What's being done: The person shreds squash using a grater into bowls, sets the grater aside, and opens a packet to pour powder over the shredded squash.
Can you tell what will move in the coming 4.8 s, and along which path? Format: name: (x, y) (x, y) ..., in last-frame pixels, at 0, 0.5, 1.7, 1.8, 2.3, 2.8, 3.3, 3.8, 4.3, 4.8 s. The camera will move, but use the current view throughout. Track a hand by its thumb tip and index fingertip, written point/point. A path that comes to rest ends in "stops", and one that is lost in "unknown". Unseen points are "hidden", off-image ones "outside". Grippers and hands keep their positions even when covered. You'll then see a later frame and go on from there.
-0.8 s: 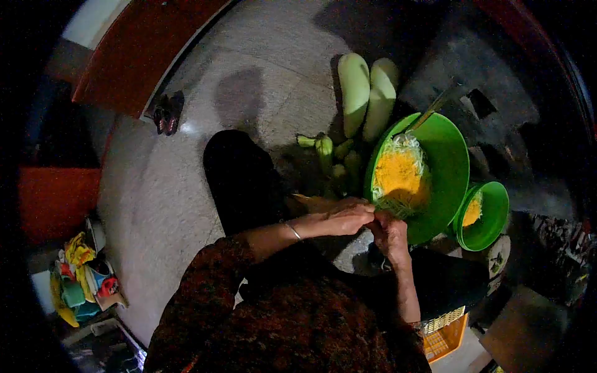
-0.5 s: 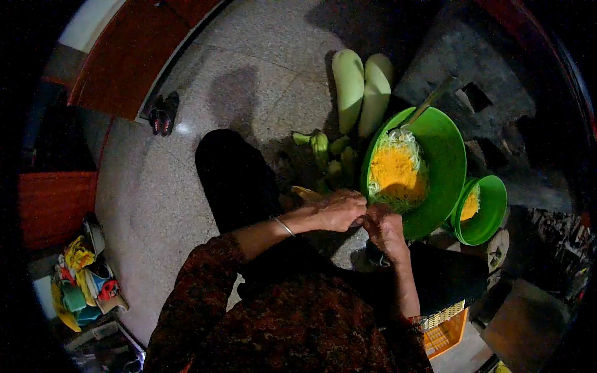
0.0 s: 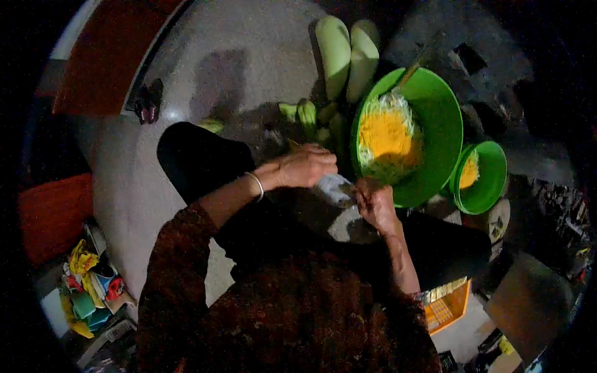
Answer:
plastic packet of yellow powder: (334, 188) (335, 186) (325, 208) (323, 206) (327, 201) (325, 201) stops
left hand: (320, 177)/(330, 174) (315, 167)/(314, 168) (298, 209)/(308, 200) (302, 204)/(307, 197) (321, 197)/(321, 193) (326, 194)/(319, 193) (323, 189)/(323, 184) (320, 189)/(331, 183) (311, 184)/(308, 184) (317, 187)/(320, 185)
right hand: (358, 192)/(358, 190) (366, 199)/(368, 191) (344, 210)/(348, 199) (339, 218)/(343, 206) (339, 204)/(334, 195) (335, 199)/(336, 195) (336, 189)/(338, 189) (331, 189)/(332, 185) (342, 195)/(344, 192) (334, 193)/(333, 186)

